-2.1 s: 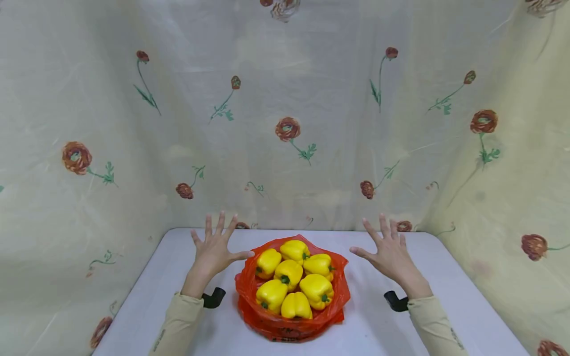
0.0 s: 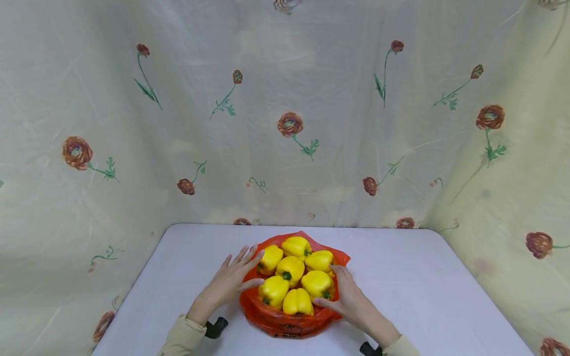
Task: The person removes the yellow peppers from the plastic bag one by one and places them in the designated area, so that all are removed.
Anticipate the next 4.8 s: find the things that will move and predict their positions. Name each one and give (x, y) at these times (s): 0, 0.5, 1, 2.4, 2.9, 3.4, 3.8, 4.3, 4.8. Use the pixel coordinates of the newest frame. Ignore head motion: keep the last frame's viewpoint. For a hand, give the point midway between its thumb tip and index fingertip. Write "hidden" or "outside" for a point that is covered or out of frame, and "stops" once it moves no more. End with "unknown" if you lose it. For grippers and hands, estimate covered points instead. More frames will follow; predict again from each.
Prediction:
yellow bell pepper: (318, 285) (318, 284) (317, 285) (317, 287) (313, 291) (322, 295) (340, 298) (351, 294) (340, 283)
red plastic bag: (295, 287) (294, 286) (295, 287) (296, 292) (292, 295) (299, 298) (317, 298) hidden hidden
left hand: (271, 261) (268, 260) (263, 269) (264, 290) (262, 292) (270, 296) (288, 293) unknown
right hand: (324, 274) (321, 277) (320, 277) (321, 281) (320, 287) (325, 289) (343, 291) (355, 286) (343, 276)

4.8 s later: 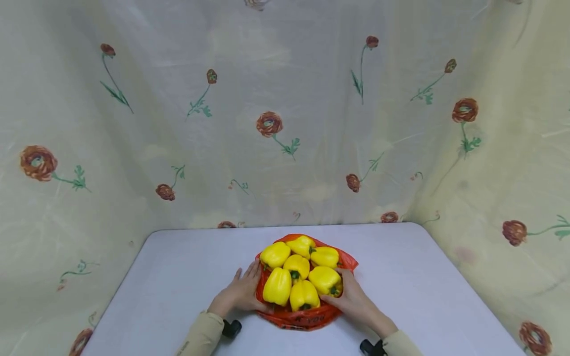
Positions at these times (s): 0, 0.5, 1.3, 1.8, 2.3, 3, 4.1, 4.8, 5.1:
yellow bell pepper: (326, 282) (323, 281) (318, 283) (318, 283) (319, 282) (320, 282) (328, 274) (329, 273) (332, 270)
right hand: (329, 274) (325, 273) (323, 276) (323, 277) (323, 276) (324, 275) (332, 267) (333, 266) (334, 263)

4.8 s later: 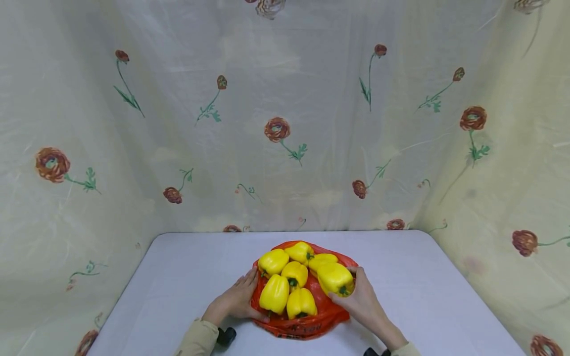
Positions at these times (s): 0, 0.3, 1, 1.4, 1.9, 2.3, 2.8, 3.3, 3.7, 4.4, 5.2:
yellow bell pepper: (335, 279) (338, 276) (364, 252) (373, 247) (376, 250) (375, 255) (374, 258) stops
right hand: (339, 272) (340, 269) (367, 248) (375, 244) (377, 247) (376, 252) (376, 254) (376, 254) (379, 253) (385, 255) (376, 242)

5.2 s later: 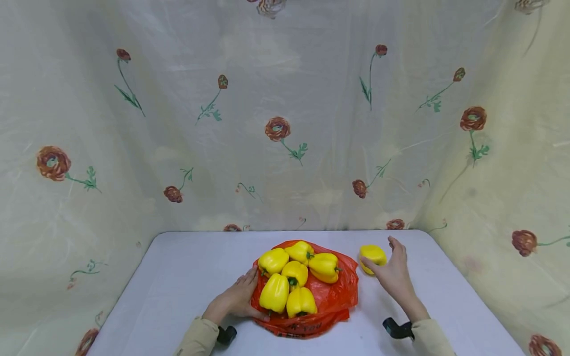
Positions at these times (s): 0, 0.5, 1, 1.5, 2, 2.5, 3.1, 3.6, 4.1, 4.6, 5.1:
yellow bell pepper: (301, 303) (301, 303) (301, 303) (301, 303) (301, 303) (301, 301) (305, 300) (308, 300) (310, 299) (312, 294) (315, 289)
right hand: (376, 242) (358, 253) (335, 271) (319, 280) (306, 287) (302, 292) (307, 293) (309, 294) (311, 292) (314, 286) (317, 282)

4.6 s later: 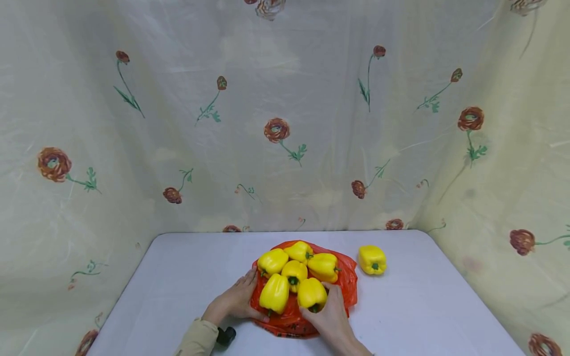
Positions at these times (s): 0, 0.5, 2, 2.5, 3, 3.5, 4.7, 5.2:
yellow bell pepper: (312, 294) (314, 290) (377, 271) (396, 260) (404, 257) (402, 258) (398, 260) (398, 260)
right hand: (314, 287) (316, 282) (378, 265) (396, 256) (403, 251) (403, 253) stops

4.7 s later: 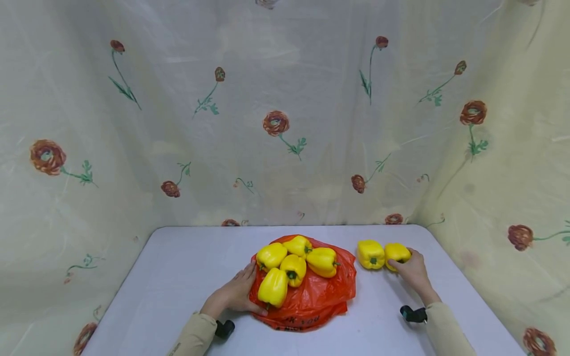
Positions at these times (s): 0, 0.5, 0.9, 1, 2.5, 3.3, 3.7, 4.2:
right hand: (396, 250) (398, 250) (400, 251) (401, 251) (367, 240) (340, 245) (335, 247) (331, 252)

